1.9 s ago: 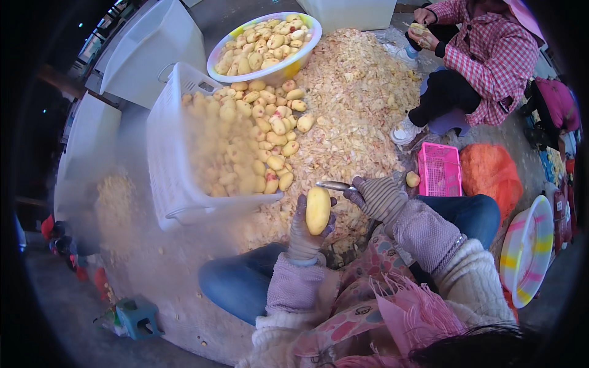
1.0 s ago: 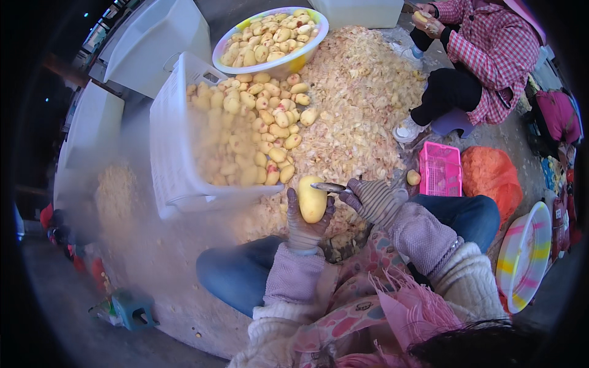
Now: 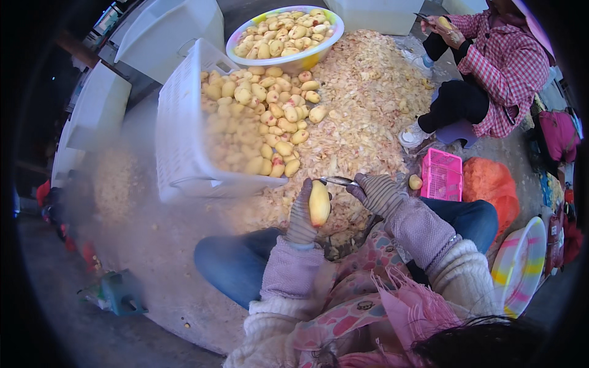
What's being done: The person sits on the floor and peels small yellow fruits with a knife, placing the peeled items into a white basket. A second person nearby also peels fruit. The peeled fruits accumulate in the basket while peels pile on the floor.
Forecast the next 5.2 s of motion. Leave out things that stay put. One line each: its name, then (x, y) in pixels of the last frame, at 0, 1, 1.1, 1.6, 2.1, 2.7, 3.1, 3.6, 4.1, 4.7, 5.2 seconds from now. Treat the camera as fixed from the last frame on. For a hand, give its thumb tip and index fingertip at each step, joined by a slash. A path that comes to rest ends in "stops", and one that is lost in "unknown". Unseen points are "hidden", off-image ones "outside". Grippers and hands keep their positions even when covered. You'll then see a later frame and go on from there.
metal peeler knife: (341, 181) (344, 188) (349, 182) (338, 197) (343, 191) (354, 170) (352, 172) (354, 168) (358, 163) (356, 166) (346, 184)
yellow potato: (319, 203) (329, 194) (335, 193) (328, 189) (334, 192) (328, 193) (330, 195) (330, 192) (331, 192) (327, 198) (325, 195)
left hand: (303, 181)/(319, 183) (308, 183)/(329, 179) (315, 185)/(340, 181) (342, 208)/(340, 187) (344, 212)/(330, 180) (328, 204)/(317, 179) (339, 212)/(328, 185) (334, 209)/(328, 179) (336, 205)/(330, 177) (324, 210)/(323, 179) (310, 194)/(319, 173)
right hand: (347, 192)/(360, 187) (345, 206)/(351, 192) (345, 200)/(350, 183) (353, 205)/(363, 194) (359, 188)/(372, 180) (357, 187)/(369, 181) (361, 183)/(373, 180) (362, 178)/(375, 175) (363, 177)/(375, 174) (359, 184)/(372, 181) (359, 195)/(370, 186)

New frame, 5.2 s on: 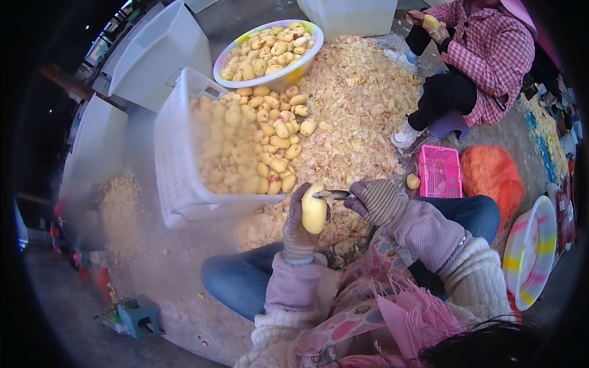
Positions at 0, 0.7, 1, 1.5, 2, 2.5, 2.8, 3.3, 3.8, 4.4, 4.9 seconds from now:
metal peeler knife: (334, 195) (329, 203) (324, 196) (338, 173) (344, 174) (336, 180) (353, 164) (352, 153) (354, 151) (352, 172) (354, 173)
yellow potato: (314, 209) (317, 210) (313, 207) (313, 207) (312, 208) (314, 210) (313, 212) (321, 205) (146, 4) hidden hidden
left hand: (298, 210)/(306, 188) (297, 201)/(306, 187) (292, 199)/(312, 190) (312, 215)/(318, 190) (324, 220)/(308, 189) (293, 202)/(318, 193) (294, 201)/(316, 193) (311, 193)/(335, 191) (196, 39)/(204, 36) (275, 164)/(262, 165) (265, 136)/(266, 139)
right hand: (347, 204)/(359, 195) (342, 212)/(351, 201) (336, 206)/(346, 195) (344, 185)/(358, 181) (351, 184)/(366, 180) (347, 196)/(360, 188) (360, 174)/(373, 171) (364, 167)/(377, 165) (365, 164)/(377, 162) (361, 181)/(373, 177) (362, 181)/(374, 176)

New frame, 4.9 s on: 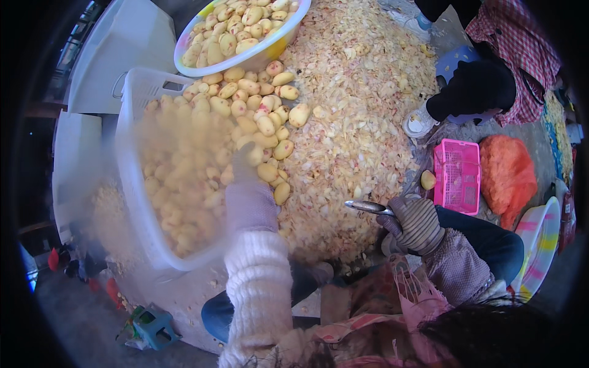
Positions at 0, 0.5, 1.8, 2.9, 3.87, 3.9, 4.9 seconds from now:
metal peeler knife: (369, 207) (352, 218) (343, 244) (344, 228) (351, 211) (355, 209) (358, 220)
large yellow potato with red patches: (252, 154) (332, 239) (327, 260) (326, 260) (335, 262) stops
left hand: (243, 138)/(246, 138) (308, 221)/(347, 209) (306, 241)/(323, 237) (315, 241)/(327, 238) (316, 266)/(338, 236) (313, 260)/(334, 233) (345, 270)/(338, 237)
right hand: (380, 221)/(395, 211) (365, 235)/(381, 220) (358, 253)/(371, 234) (356, 245)/(370, 231) (361, 233)/(372, 222) (364, 232)/(378, 220) (367, 237)/(382, 222)

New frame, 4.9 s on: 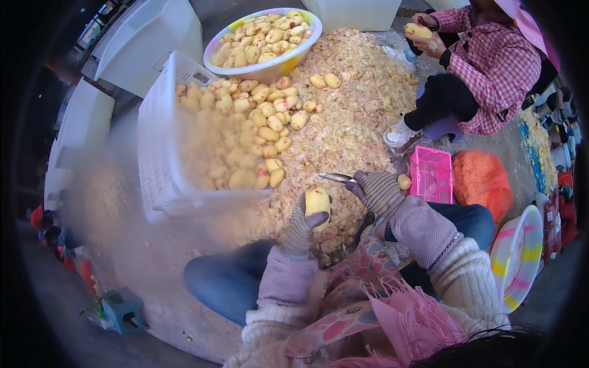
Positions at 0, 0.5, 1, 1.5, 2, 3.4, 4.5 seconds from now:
metal peeler knife: (339, 178) (330, 192) (328, 197) (341, 176) (336, 176) (338, 186) (346, 166)
large yellow potato with red patches: (318, 207) (318, 203) (322, 207) (316, 205) (310, 202) (308, 213) outside
left hand: (328, 214)/(323, 191) (330, 214)/(318, 190) (328, 215)/(325, 192) (323, 213)/(312, 189) (298, 205)/(304, 182) (314, 206)/(310, 194) (260, 83)/(267, 80)
right hand: (345, 190)/(358, 183) (343, 195)/(356, 189) (339, 194)/(350, 188) (349, 186)/(360, 183) (344, 187)/(356, 183) (343, 201)/(356, 193) (356, 178)/(368, 176)

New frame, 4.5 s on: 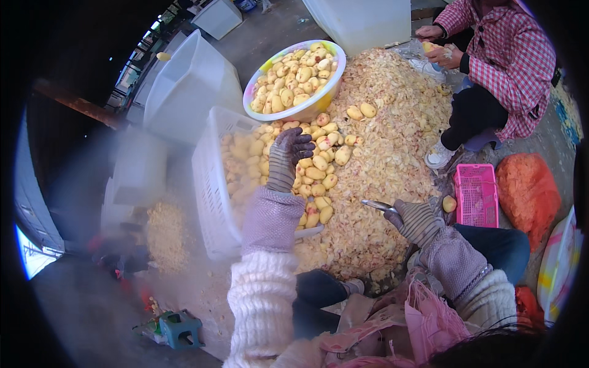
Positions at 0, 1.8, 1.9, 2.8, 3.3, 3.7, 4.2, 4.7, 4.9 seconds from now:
metal peeler knife: (379, 206) (369, 219) (365, 228) (363, 236) (360, 228) (378, 210) (370, 228) (360, 239) (359, 241)
left hand: (290, 139)/(298, 133) (332, 230)/(343, 225) (333, 231)/(343, 225) (332, 230)/(351, 226) (340, 241)/(358, 229) (364, 256)/(354, 226) (364, 254)/(351, 227) (361, 255)/(351, 226) (356, 257)/(349, 226)
right hand: (388, 217)/(401, 212) (374, 231)/(388, 224) (372, 243)/(385, 234) (375, 235)/(387, 228) (372, 239)/(385, 230) (380, 231)/(395, 224) (380, 234)/(393, 227) (374, 237)/(388, 230) (373, 237)/(385, 228)

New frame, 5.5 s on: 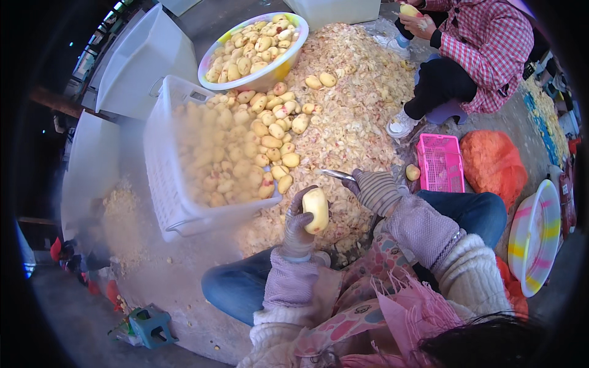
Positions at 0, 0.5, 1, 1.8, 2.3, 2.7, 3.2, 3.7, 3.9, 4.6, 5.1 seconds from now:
metal peeler knife: (339, 175) (328, 195) (336, 176) (327, 189) (326, 194) (325, 180) (328, 188) (342, 171) (338, 178) (342, 173) (338, 190)
yellow potato with red spots: (315, 210) (308, 209) (309, 208) (307, 209) (303, 200) (315, 208) (318, 211) (323, 207) (323, 206) (321, 204) (329, 207)
left hand: (308, 213)/(314, 188) (292, 201)/(310, 189) (293, 194)/(310, 192) (295, 197)/(314, 191) (279, 195)/(296, 185) (297, 203)/(318, 189) (299, 202)/(318, 191) (323, 215)/(318, 189) (328, 218)/(318, 188) (315, 214)/(316, 185) (322, 209)/(334, 191)
right hand: (347, 189)/(360, 183) (342, 202)/(354, 192) (337, 199)/(351, 190) (332, 209)/(344, 198) (336, 203)/(350, 194) (333, 192)/(347, 186) (342, 195)/(356, 189) (344, 193)/(357, 186) (346, 194)/(361, 188) (348, 185)/(361, 178) (346, 203)/(359, 193)

